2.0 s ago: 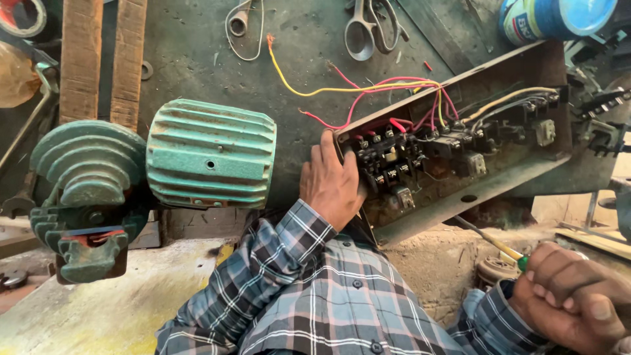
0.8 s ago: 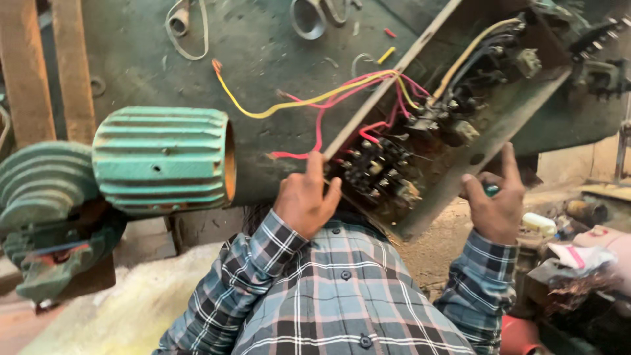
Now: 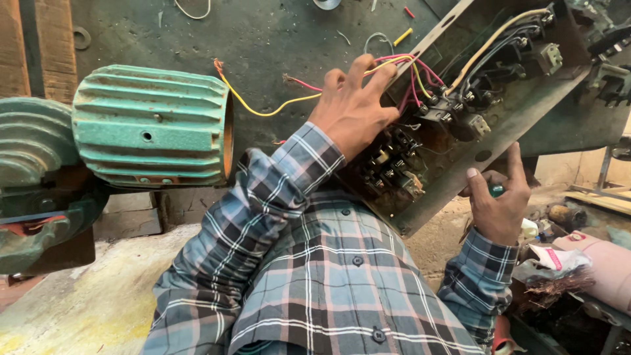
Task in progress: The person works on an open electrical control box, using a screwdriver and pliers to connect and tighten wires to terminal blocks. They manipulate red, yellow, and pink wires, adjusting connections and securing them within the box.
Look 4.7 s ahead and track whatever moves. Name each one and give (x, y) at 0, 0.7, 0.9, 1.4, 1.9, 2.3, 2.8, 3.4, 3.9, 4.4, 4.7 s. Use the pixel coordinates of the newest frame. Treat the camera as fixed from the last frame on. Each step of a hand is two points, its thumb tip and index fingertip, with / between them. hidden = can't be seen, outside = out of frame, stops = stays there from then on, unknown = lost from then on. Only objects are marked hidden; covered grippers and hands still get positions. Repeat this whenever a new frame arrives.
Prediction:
short red wire: (376, 107) (387, 124) (386, 127) (385, 128) (380, 131) (382, 132) (386, 132) stops
left hand: (378, 121)/(386, 122) (369, 125)/(373, 124) (371, 128)/(375, 126) (374, 127)/(379, 128) (367, 136)/(377, 127) (370, 139)/(376, 127) (365, 139)/(373, 128) (371, 129)/(376, 122) (373, 140)/(378, 121) (364, 128)/(378, 122) (365, 128)/(378, 121)

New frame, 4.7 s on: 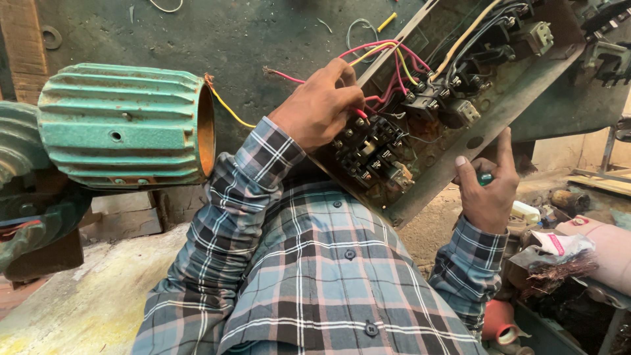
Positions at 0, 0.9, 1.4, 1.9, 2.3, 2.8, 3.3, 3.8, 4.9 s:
open metal electrical control box: (448, 99) (448, 98) (448, 98) (446, 97) (444, 98) (441, 101) (443, 98) (440, 97) (460, 85)
green-handled screwdriver: (485, 178) (485, 177) (484, 177) (485, 176) (512, 187) (540, 208) (531, 204) (536, 203) (586, 146)
short red wire: (360, 113) (369, 101) (369, 106) (367, 109) (364, 110) (366, 111) (367, 110) (365, 112) (368, 104)
left hand: (346, 114)/(359, 106) (346, 119)/(349, 115) (352, 121)/(342, 115) (347, 114)/(352, 111) (345, 116)/(342, 115) (347, 113)/(346, 113) (351, 112)/(345, 112) (355, 127)/(350, 123) (340, 121)/(360, 103)
right hand: (461, 160)/(508, 129) (462, 160)/(509, 128) (461, 159)/(508, 129) (461, 159)/(507, 128) (490, 166)/(526, 135) (509, 175)/(532, 149) (502, 172)/(521, 148) (505, 171)/(525, 147) (573, 153)/(586, 176)

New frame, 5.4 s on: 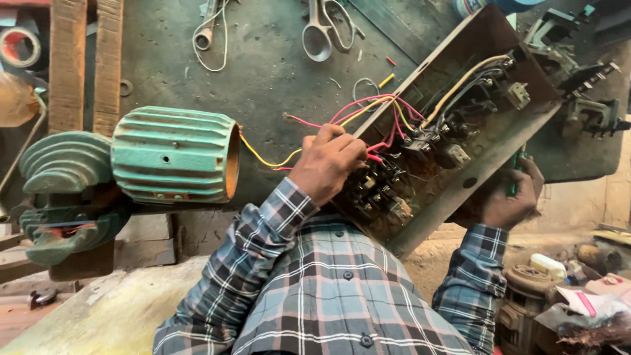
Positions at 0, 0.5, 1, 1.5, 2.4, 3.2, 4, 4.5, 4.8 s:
open metal electrical control box: (441, 136) (434, 136) (446, 139) (440, 141) (460, 103) (456, 142) (401, 172) (392, 171) (409, 162)
green-handled screwdriver: (518, 163) (497, 172) (503, 176) stops
red and black handled pliers: hidden hidden hidden hidden outside outside outside (371, 321) (410, 299)
short red wire: (373, 154) (369, 153) (363, 145) (355, 145) (359, 145) (379, 145) (343, 163) (332, 164) (338, 156)
left hand: (362, 166)/(363, 156) (360, 168)/(360, 154) (352, 157)/(355, 145) (337, 153)/(345, 144) (346, 162)/(353, 139) (353, 162)/(370, 139) (327, 169)/(336, 161) (320, 171)/(323, 163) (320, 166)/(328, 156)
right hand: (506, 175)/(507, 172) (498, 181)/(508, 169) (455, 192)/(499, 168) outside outside outside outside/(356, 336) outside/(540, 329) (500, 333)/(481, 280)

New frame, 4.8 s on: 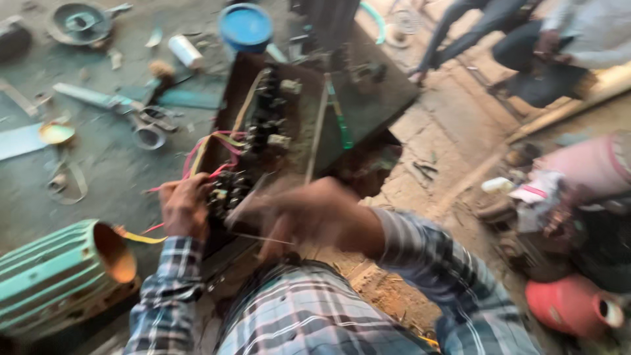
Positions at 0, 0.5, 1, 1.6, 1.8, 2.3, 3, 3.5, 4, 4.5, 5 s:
open metal electrical control box: (268, 146) (273, 130) (257, 126) (250, 129) stops
red and black handled pliers: (258, 202) (366, 141) (259, 198) (255, 187) (261, 179) (278, 164) (268, 174) (262, 163) (272, 178) (265, 165) (266, 176)
short red wire: (214, 176) (229, 166) (227, 162) stops
left hand: (207, 191)/(206, 180) (223, 180)/(221, 170) (224, 175)/(221, 169) (223, 179)/(223, 171) stops
right hand: (329, 178)/(302, 159) (351, 195)/(331, 161) (267, 198)/(260, 204) (260, 187)/(257, 194) (271, 189)/(266, 175) (285, 175)/(284, 174) (271, 182)/(273, 180) (267, 176)/(264, 172) (276, 179)/(277, 184) (277, 162)/(268, 152) (272, 177)/(272, 185)

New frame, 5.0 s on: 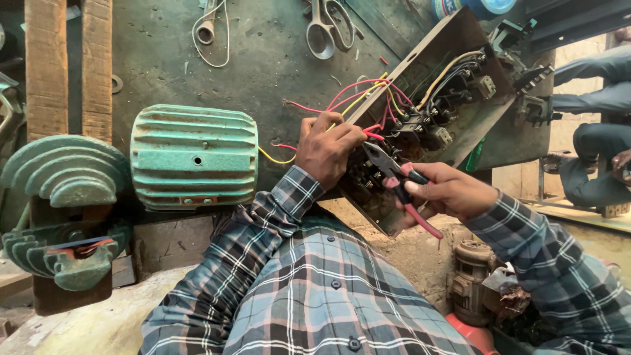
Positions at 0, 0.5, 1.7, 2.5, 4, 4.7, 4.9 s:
open metal electrical control box: (430, 121) (428, 121) (426, 129) (437, 128) (416, 120) stops
red and black handled pliers: (396, 177) (429, 174) (419, 172) (421, 192) (408, 151) stops
left hand: (353, 144)/(363, 139) (356, 142)/(361, 138) (352, 149)/(363, 139) (369, 134)/(364, 133) (362, 150)/(362, 142) stops
right hand: (407, 188)/(392, 188) (441, 181)/(443, 163) (421, 194)/(414, 193) (423, 214)/(412, 200) (423, 171)/(413, 141) (413, 167)/(416, 159) (414, 169)/(420, 162)

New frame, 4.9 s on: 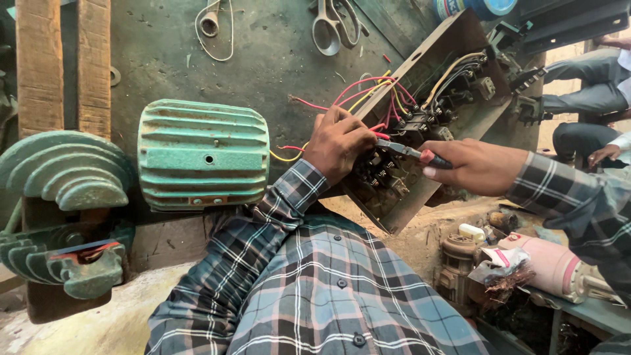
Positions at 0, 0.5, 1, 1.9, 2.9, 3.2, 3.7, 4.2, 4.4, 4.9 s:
right hand: (422, 173)/(427, 165) (426, 167)/(424, 153) (441, 164)/(433, 137) (428, 164)/(428, 152) (427, 163)/(428, 150) (427, 165)/(426, 149) (420, 166)/(424, 164) (434, 167)/(428, 148) (432, 168)/(424, 149) (428, 169)/(425, 153)

